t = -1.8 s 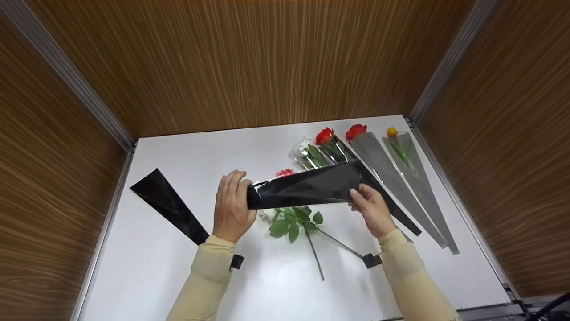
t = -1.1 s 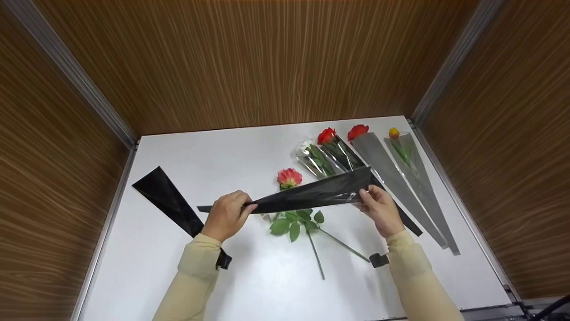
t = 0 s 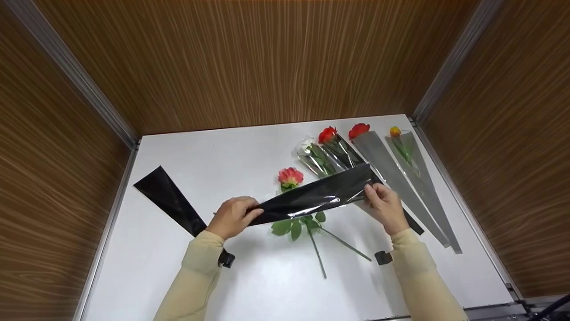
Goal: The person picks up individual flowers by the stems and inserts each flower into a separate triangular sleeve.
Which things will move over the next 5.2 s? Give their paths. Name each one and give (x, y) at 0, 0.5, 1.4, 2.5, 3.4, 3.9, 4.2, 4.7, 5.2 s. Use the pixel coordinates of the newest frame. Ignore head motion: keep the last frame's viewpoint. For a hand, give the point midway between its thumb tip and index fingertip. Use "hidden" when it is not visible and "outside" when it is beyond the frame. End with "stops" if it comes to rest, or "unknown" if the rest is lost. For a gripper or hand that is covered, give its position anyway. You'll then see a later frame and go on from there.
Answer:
black triangular flower sleeve: (307, 198) (311, 200) (315, 198) (316, 197) (319, 199) (317, 200) (316, 200) (319, 203) (318, 206)
left hand: (267, 209) (280, 206) (288, 204) (282, 199) (282, 199) (296, 202) (296, 204) (291, 203) (290, 207)
right hand: (370, 191) (366, 192) (374, 188) (378, 179) (372, 183) (355, 191) stops

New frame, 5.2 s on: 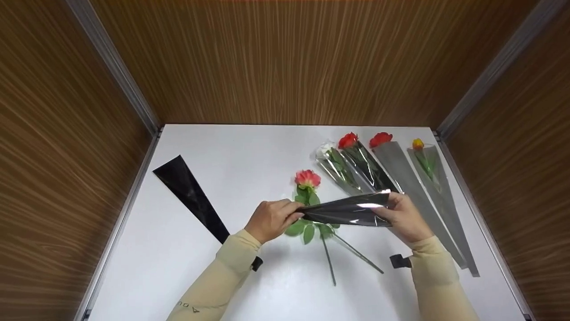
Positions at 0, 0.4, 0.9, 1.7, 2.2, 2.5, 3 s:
black triangular flower sleeve: (337, 211) (336, 212) (318, 191) (311, 184) (310, 183) (309, 182) (307, 180)
white rose with leafy stem: (317, 226) (317, 226) (317, 226) (317, 223) (319, 218) (329, 206) (353, 187)
left hand: (308, 209) (305, 211) (292, 200) (285, 192) stops
right hand: (372, 202) (370, 201) (369, 206) (343, 233) (343, 232) (350, 221) (368, 202)

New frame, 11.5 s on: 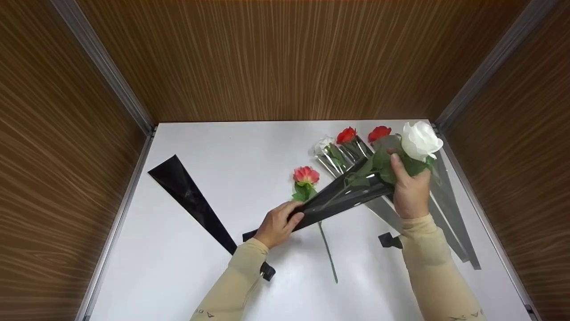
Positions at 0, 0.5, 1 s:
white rose with leafy stem: (383, 169) (376, 173) (370, 170)
right hand: (400, 146) (388, 153) (413, 140)

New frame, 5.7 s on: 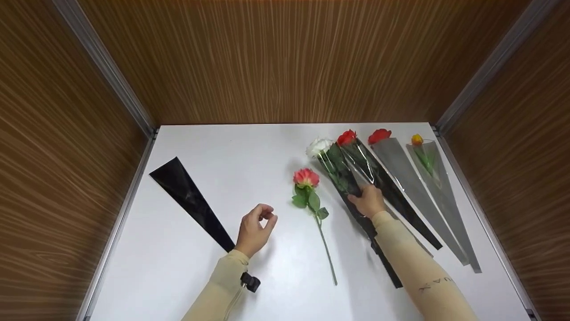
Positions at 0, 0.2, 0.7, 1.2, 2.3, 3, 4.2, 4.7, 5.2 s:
black triangular flower sleeve: (356, 203) (351, 200) (335, 198) (329, 194) (330, 194) (338, 199) stops
black triangular flower sleeve: (188, 196) (188, 196) (188, 196) (188, 196) (188, 196) (189, 197) (198, 195) (203, 193) (220, 200)
white rose with leafy stem: (343, 180) (337, 178) (321, 185) stops
left hand: (280, 211) (280, 212) (281, 213) (281, 213) (268, 214) (209, 203) (208, 210) (202, 215) unknown
right hand: (355, 191) (352, 191) (339, 197) (334, 194) (341, 201) (350, 196) (355, 209) (358, 212) (365, 210)

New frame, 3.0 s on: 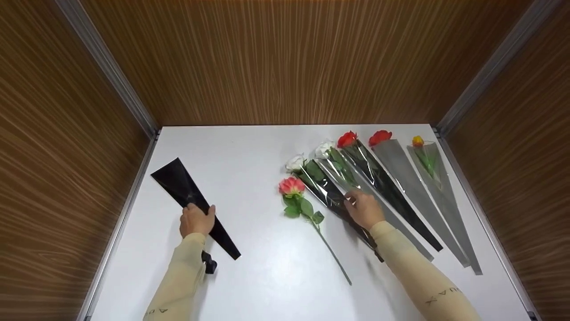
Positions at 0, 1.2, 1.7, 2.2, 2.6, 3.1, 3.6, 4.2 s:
black triangular flower sleeve: (190, 198) (199, 195) (204, 194) (221, 200) (236, 207) (290, 222) (326, 225) (338, 212)
left hand: (210, 204) (208, 211) (203, 216) unknown
right hand: (350, 197) (356, 210) (358, 213) (365, 211) (364, 212) (343, 211) (350, 200) (373, 194)

